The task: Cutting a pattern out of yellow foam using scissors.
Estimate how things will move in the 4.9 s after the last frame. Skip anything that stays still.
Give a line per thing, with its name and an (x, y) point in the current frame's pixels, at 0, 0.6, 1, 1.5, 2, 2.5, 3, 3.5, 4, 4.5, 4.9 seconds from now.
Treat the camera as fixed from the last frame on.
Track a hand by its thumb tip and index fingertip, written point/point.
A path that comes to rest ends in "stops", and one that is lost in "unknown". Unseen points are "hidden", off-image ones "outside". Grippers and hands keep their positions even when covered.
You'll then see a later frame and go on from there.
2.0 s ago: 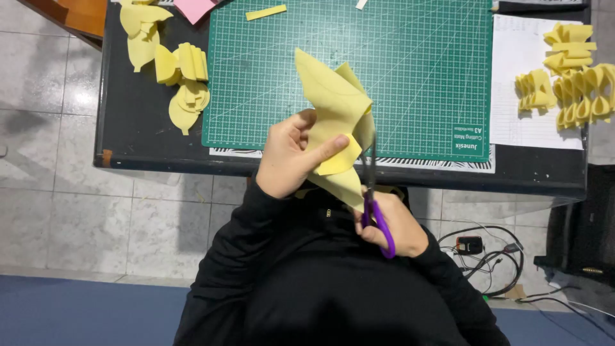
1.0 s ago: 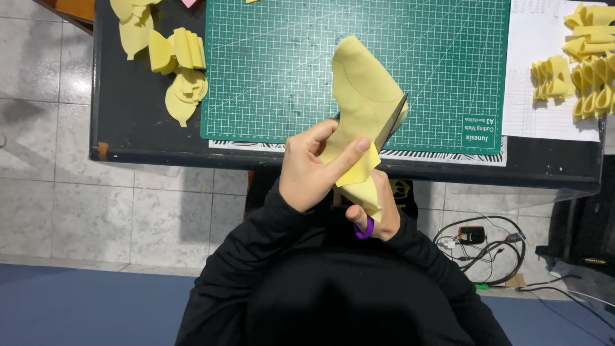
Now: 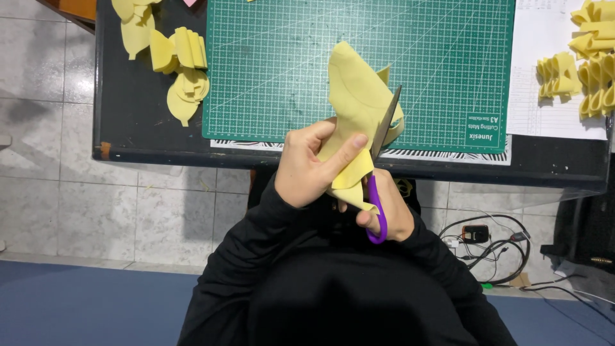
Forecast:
purple-handled scissors: (373, 167) (371, 168) (372, 167) (370, 171) (373, 159) (378, 159) (382, 161) (387, 166) (388, 166) (380, 163) (381, 158)
yellow foam pattern piece: (357, 121) (357, 120) (359, 121) (355, 125) (358, 138) (357, 150) (359, 152) (361, 159) (359, 161) (360, 158) (360, 148)
left hand: (362, 140)/(346, 156) (350, 119)/(346, 135) (356, 121)/(348, 140) (349, 119)/(344, 142) (353, 127)/(346, 152) (357, 127)/(346, 159) (360, 129)/(343, 160) (366, 136)/(344, 164) (366, 136)/(343, 164) (366, 134)/(346, 161) (360, 125)/(351, 150)
right hand: (364, 226)/(348, 208) (346, 218)/(354, 209) (361, 216)/(350, 209) (349, 220)/(358, 210) (362, 219)/(353, 201) (374, 231)/(365, 207) (379, 224)/(383, 214) (381, 224)/(382, 198) (380, 222)/(386, 198) (359, 211)/(377, 207) (364, 224)/(378, 204)

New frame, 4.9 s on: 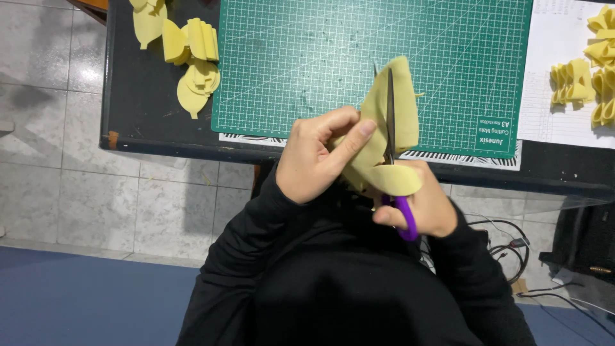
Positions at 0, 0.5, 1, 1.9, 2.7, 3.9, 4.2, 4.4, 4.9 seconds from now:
purple-handled scissors: (392, 160) (421, 155) (430, 150) (427, 60) (503, 85) (500, 121) (499, 132) (434, 181) (423, 166)
yellow foam pattern piece: (373, 148) (355, 161) (352, 156) (336, 97) (372, 136) (397, 100) (401, 93) (400, 81) (421, 77)
curled yellow foam offcut: hidden hidden hidden (406, 92) (475, 17) stops
left hand: (374, 125)/(363, 150) (377, 133)/(375, 136) (387, 126)/(378, 128) (362, 50)/(359, 65) (348, 61)/(370, 54) (411, 144)/(402, 123) (409, 130)/(401, 119) (406, 119)/(400, 109) (419, 132)/(407, 110)
right hand: (372, 226)/(385, 205) (445, 220)/(430, 194) (429, 217)/(456, 190) (389, 115)/(403, 84) (428, 131)/(465, 125) (422, 136)/(453, 150) (433, 152)/(446, 155) (417, 236)/(403, 206) (393, 226)/(398, 189)

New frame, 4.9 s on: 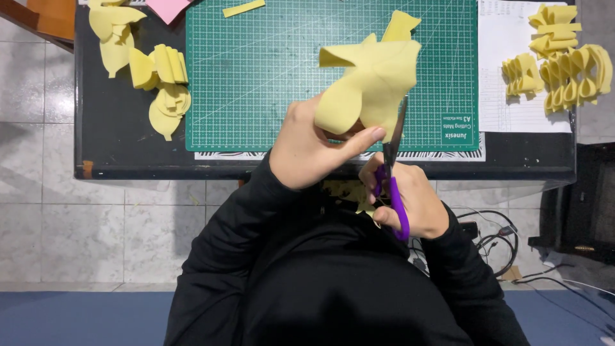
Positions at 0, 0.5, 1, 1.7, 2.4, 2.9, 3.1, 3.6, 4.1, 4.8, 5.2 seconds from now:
purple-handled scissors: (390, 165) (390, 167) (393, 169) (397, 170) (400, 167) (398, 167) (400, 168) (403, 168) (403, 165) stops
yellow foam pattern piece: (373, 83) (377, 84) (380, 83) (386, 87) (387, 87) (386, 88) (390, 83) (392, 82) (395, 81) (401, 82) (406, 85)
left hand: (377, 133)/(365, 114) (381, 137)/(369, 92) (385, 143)/(369, 83) (391, 148)/(376, 89) (391, 142)/(376, 93) (392, 142)/(371, 71) (390, 142)/(373, 72) (389, 144)/(378, 67) (388, 152)/(386, 73) (391, 138)/(385, 60) (390, 142)/(395, 65)
right hand: (367, 226)/(371, 189) (369, 217)/(370, 191) (366, 216)/(375, 203) (374, 219)/(374, 203) (386, 217)/(377, 198) (375, 217)/(378, 207) (382, 217)/(379, 202) (387, 220)/(386, 206) (396, 222)/(388, 205) (385, 221)/(393, 205) (388, 216)/(391, 202)

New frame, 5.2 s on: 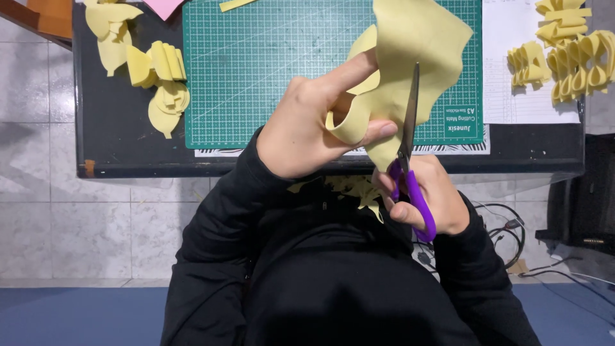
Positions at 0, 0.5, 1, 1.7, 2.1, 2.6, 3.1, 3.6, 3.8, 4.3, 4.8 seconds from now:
yellow foam pattern piece: (406, 77) (412, 81) (414, 86) (411, 96) (409, 105) (386, 120) (390, 118) (394, 116) (393, 115) (400, 110) (405, 109)
left hand: (390, 137)/(393, 57) (392, 145)/(394, 69) (389, 148)/(395, 66) (377, 120)/(402, 36) (383, 125)/(410, 46) (384, 126)/(368, 69) (386, 127)/(373, 126) (385, 132)/(371, 132) (384, 133)/(374, 132) (385, 133)/(381, 133) (388, 137)/(383, 137)
right hand: (389, 213)/(393, 198) (396, 221)/(396, 199) (395, 222)/(404, 201) (381, 212)/(399, 195) (382, 210)/(396, 198) (370, 204)/(390, 191) (374, 208)/(374, 193) (375, 210)/(374, 195) (371, 210)/(376, 197) (365, 206)/(363, 194) (369, 202)/(361, 185)

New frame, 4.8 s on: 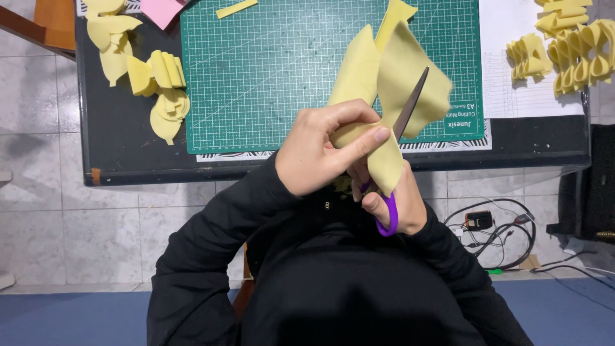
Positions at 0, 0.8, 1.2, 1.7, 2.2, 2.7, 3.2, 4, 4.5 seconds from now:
purple-handled scissors: (396, 144) (408, 136) (414, 130) (415, 131) (419, 131) (418, 130) (418, 130) (416, 132) (412, 141)
yellow foam pattern piece: (398, 106) (406, 95) (408, 96) (408, 90) (406, 95) (404, 95) (399, 95) (395, 97) (394, 107)
left hand: (382, 135)/(378, 135) (396, 116)/(394, 108) (399, 122)/(394, 108) (407, 103)/(399, 113) (403, 111)/(392, 124) (407, 111)/(396, 123) (402, 110)/(396, 121) (398, 100)/(389, 120) (400, 111)/(386, 134)
right hand: (365, 201)/(359, 183) (375, 197)/(365, 161) (382, 194)/(362, 177) (385, 203)/(368, 190) (389, 202)/(373, 178) (368, 192)/(367, 167) (384, 193)/(372, 177) (399, 196)/(379, 181) (384, 201)/(363, 161)

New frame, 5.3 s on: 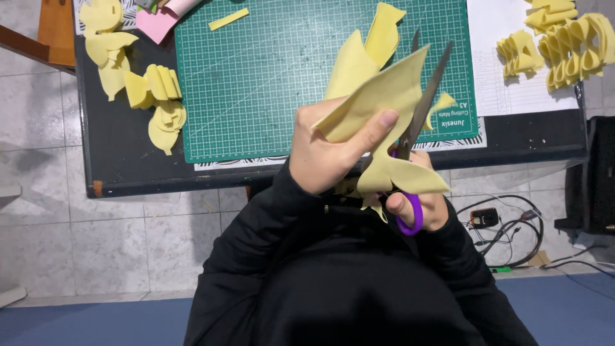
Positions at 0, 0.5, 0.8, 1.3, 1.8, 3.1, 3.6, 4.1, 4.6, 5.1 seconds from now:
purple-handled scissors: (405, 146) (406, 146) (406, 150) (409, 149) (414, 150) (420, 140) (409, 141) (412, 150) (418, 194) (419, 202)
yellow foam pattern piece: (381, 110) (378, 111) (374, 115) (378, 123) (379, 128) (380, 131) (356, 113) (351, 121) (361, 166) (369, 179)
left hand: (393, 110)/(376, 136) (393, 116)/(369, 145) (387, 115)/(369, 141) (388, 126)/(369, 155) (391, 135)/(363, 163) (403, 137)/(390, 149) (381, 111)/(360, 148) (366, 128)/(359, 124) (380, 174)/(367, 180) (386, 187)/(362, 200)
right hand: (385, 204)/(369, 197) (392, 200)/(377, 201) (386, 210)/(380, 198) (396, 212)/(386, 192) (402, 223)/(392, 187) (383, 191)/(392, 195) (389, 210)/(388, 180) (405, 209)/(406, 194) (395, 248)/(415, 236) (395, 245)/(411, 238)

